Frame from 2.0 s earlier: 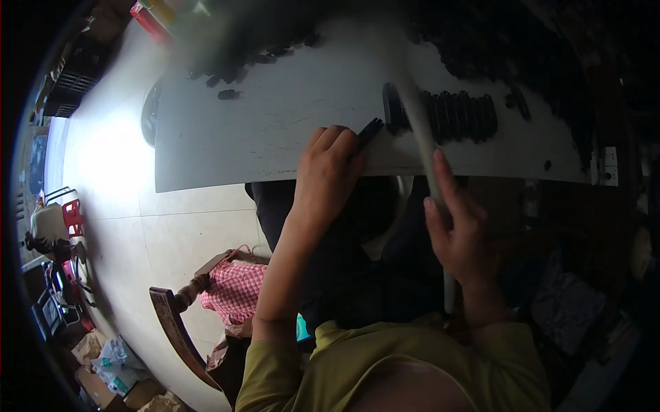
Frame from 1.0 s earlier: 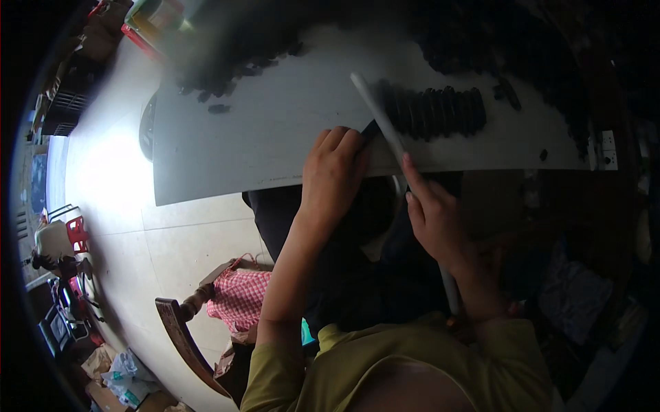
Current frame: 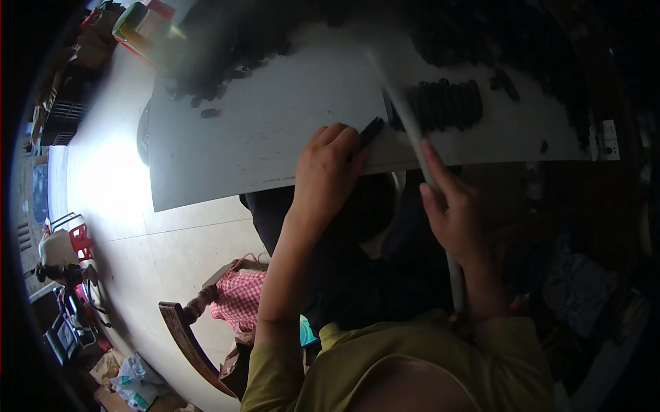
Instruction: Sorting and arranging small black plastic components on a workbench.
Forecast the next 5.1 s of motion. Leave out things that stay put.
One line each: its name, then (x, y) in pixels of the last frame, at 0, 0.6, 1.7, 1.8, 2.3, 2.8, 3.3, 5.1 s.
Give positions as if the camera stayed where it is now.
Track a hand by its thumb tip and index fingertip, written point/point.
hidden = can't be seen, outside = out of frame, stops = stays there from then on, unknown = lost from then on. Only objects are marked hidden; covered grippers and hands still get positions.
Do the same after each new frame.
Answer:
long white flexible rod: (428, 170) (441, 168) (443, 172) (465, 163) (437, 176) (480, 155) (461, 171) (500, 163)
small stack of black plastic pieces: hidden hidden (414, 112) (414, 112) (399, 118) hidden hidden hidden
small stack of black plastic pieces: hidden hidden hidden hidden hidden (421, 106) (405, 119) hidden
left hand: (363, 155)/(353, 152) (378, 138)/(375, 128) (377, 151)/(373, 140) (404, 161)/(403, 140) (394, 139)/(394, 130) (420, 130)/(419, 116) (395, 143)/(396, 136) (443, 119)/(441, 109)
right hand: (422, 186)/(428, 138) (432, 180)/(447, 133) (438, 187)/(448, 141) (454, 186)/(466, 138) (436, 185)/(442, 142) (468, 179)/(483, 134) (448, 185)/(460, 138) (488, 180)/(507, 141)

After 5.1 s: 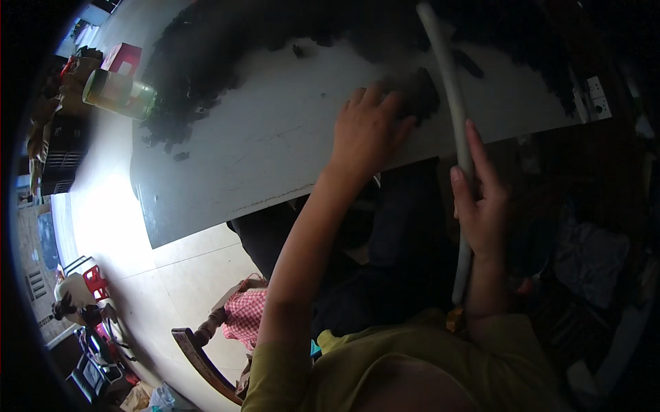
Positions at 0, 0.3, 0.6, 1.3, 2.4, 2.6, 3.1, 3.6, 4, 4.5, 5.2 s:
long white flexible rod: (463, 150) (457, 160) (426, 172) (460, 164) (436, 174) (434, 168) (421, 174) (472, 160) (373, 270) (403, 258) (403, 258)
small stack of black plastic pieces: (394, 98) (375, 117) (375, 123) hidden hidden hidden hidden hidden hidden hidden hidden
pair of black plastic stacks: hidden hidden hidden (428, 95) (383, 118) (376, 122) (378, 123) hidden hidden hidden hidden
oblong black plastic component: (468, 64) (468, 64) (468, 64) (468, 64) (468, 64) (468, 64) (468, 64) (468, 64) (468, 64) (468, 64) (451, 59)
left hand: (399, 116)/(394, 106) (373, 139)/(370, 132) (371, 143)/(367, 136) (387, 136)/(385, 130) (376, 162)/(388, 131) (366, 170)/(378, 141) (366, 169)/(380, 140) (395, 188)/(412, 156) (322, 298)/(351, 260) (340, 177)/(351, 158) (425, 64)/(427, 33)
right hand: (453, 171)/(466, 125) (449, 175)/(461, 128) (416, 179)/(414, 134) (452, 179)/(466, 131) (432, 188)/(436, 144) (428, 187)/(432, 140) (416, 183)/(408, 139) (466, 188)/(478, 147) (377, 279)/(348, 269) (384, 228)/(370, 213) (443, 75)/(440, 52)

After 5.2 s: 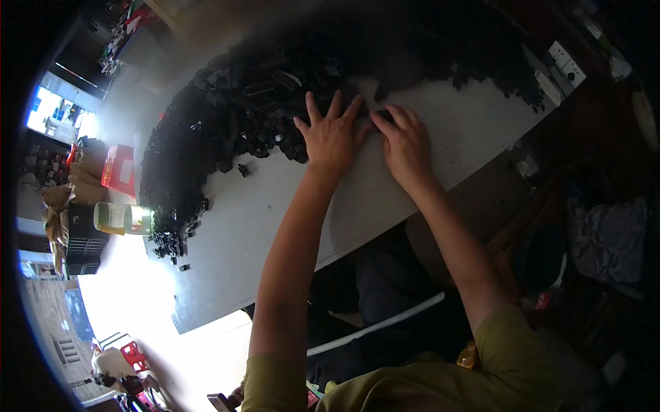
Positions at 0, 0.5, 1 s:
oblong black plastic component: (386, 116) (394, 128) (397, 129)
handful of black plastic components: (335, 106) (337, 106) (318, 170)
left hand: (366, 129)/(358, 96) (367, 121)/(365, 97) (344, 200)/(349, 171)
right hand: (386, 134)/(374, 113) (391, 142)/(382, 122) (394, 140)/(385, 123)

